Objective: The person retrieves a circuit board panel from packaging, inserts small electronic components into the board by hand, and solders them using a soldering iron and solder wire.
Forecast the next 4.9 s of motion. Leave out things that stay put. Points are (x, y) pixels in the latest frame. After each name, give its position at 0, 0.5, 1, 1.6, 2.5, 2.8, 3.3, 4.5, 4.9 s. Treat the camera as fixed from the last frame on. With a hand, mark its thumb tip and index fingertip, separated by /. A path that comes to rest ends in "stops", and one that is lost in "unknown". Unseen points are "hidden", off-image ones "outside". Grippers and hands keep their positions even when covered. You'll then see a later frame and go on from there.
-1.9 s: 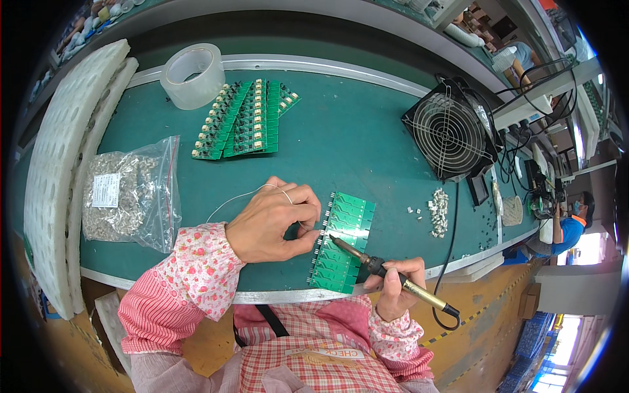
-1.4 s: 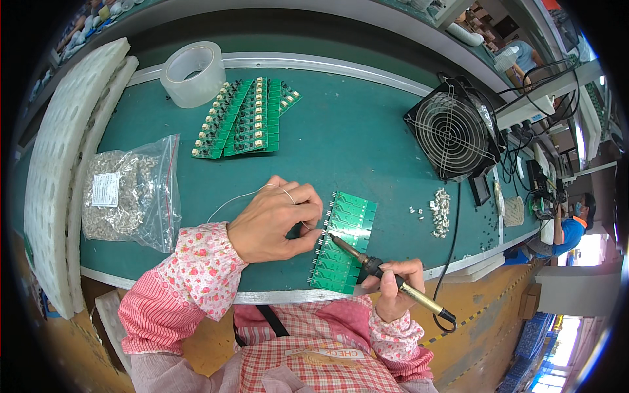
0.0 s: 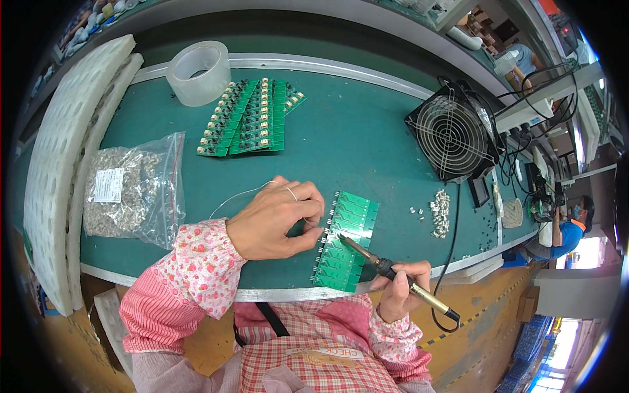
soldering iron: (395, 275) (389, 279) (385, 280) (386, 280) (390, 289) (388, 289) (386, 288) stops
thin silver solder wire: (268, 184) (269, 194) (269, 194) (270, 195) (271, 199) stops
left hand: (314, 235)/(303, 232) (312, 243)/(304, 240) (313, 241)/(305, 238) (314, 241)/(307, 239) (311, 246)/(306, 241) (312, 249)/(309, 244) stops
right hand: (395, 272)/(396, 269) (389, 276)/(391, 274) (386, 276)/(388, 274) (386, 276)/(388, 272) (393, 285)/(393, 281) (388, 285)/(390, 283) (384, 285)/(387, 282) (382, 284)/(387, 280) (378, 285)/(383, 281)

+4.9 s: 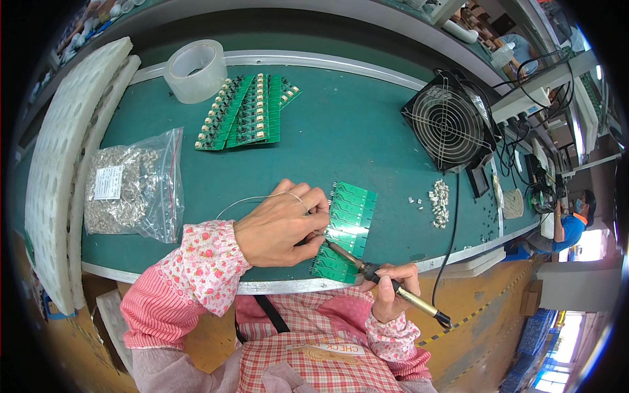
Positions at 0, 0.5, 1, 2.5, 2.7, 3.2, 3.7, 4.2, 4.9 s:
soldering iron: (384, 281) (396, 285) (359, 296) (385, 284) (386, 284) (389, 279) (388, 278) (388, 278) (388, 284)
thin silver solder wire: (273, 195) (268, 227) (290, 296) (259, 255) stops
left hand: (315, 240)/(313, 235) (309, 253)/(308, 242) (325, 308)/(326, 304) (300, 260)/(291, 266) (301, 259)/(294, 257) (304, 260)/(296, 256) (304, 258)/(296, 259) (302, 255)/(296, 257) (301, 265)/(295, 269)
right hand: (379, 276)/(384, 272) (391, 285)/(399, 276) (346, 310)/(344, 299) (382, 277)/(385, 274) (379, 279)/(384, 274) (391, 273)/(391, 269) (387, 269)/(387, 268) (387, 271)/(388, 268) (388, 278)/(388, 275)

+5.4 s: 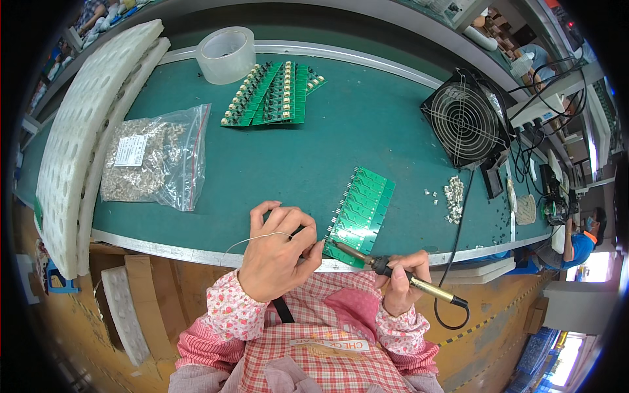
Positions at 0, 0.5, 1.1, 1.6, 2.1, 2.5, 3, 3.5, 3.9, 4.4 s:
soldering iron: (396, 273) (395, 273) (395, 271) (396, 271) (391, 279) (389, 282) (385, 286) (388, 292) (384, 290) (382, 291)
right hand: (396, 265)/(397, 264) (395, 266)/(396, 264) (396, 264)/(396, 262) (396, 264)/(396, 263) (391, 272)/(394, 270) (388, 275)/(392, 274) (385, 281)/(389, 279) (387, 287)/(392, 283) (383, 284)/(387, 280) (382, 285)/(387, 282)

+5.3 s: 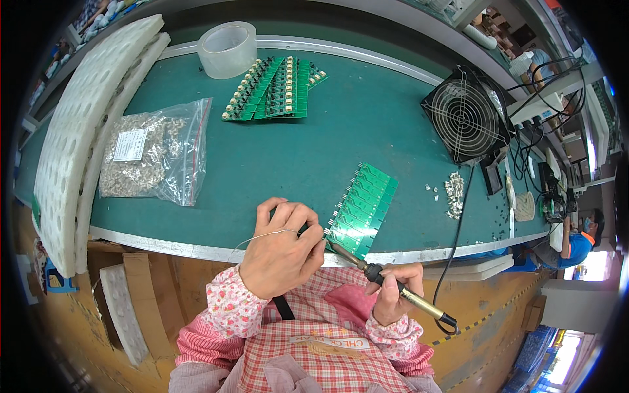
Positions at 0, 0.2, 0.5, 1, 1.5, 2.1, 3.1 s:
soldering iron: (388, 282) (388, 282) (388, 283) (374, 280) (397, 189) (428, 218) (421, 226)
thin silver solder wire: (281, 230) (281, 229) (279, 228) (304, 274) (274, 241) (284, 188) (285, 185)
green circuit board panel: (362, 213) (362, 213) (362, 213) (362, 213) (359, 213) (366, 200) (362, 205)
left hand: (315, 245)/(313, 240) (316, 244)/(313, 238) (314, 241)/(309, 236) (340, 286)/(339, 280) (281, 242)/(275, 264) (313, 215)/(308, 198) (311, 209)/(308, 198)
right hand: (386, 277)/(389, 272) (387, 276)/(389, 272) (388, 278)/(392, 271) (353, 288)/(360, 279) (382, 194)/(393, 174) (410, 213)/(421, 201) (400, 222)/(415, 212)

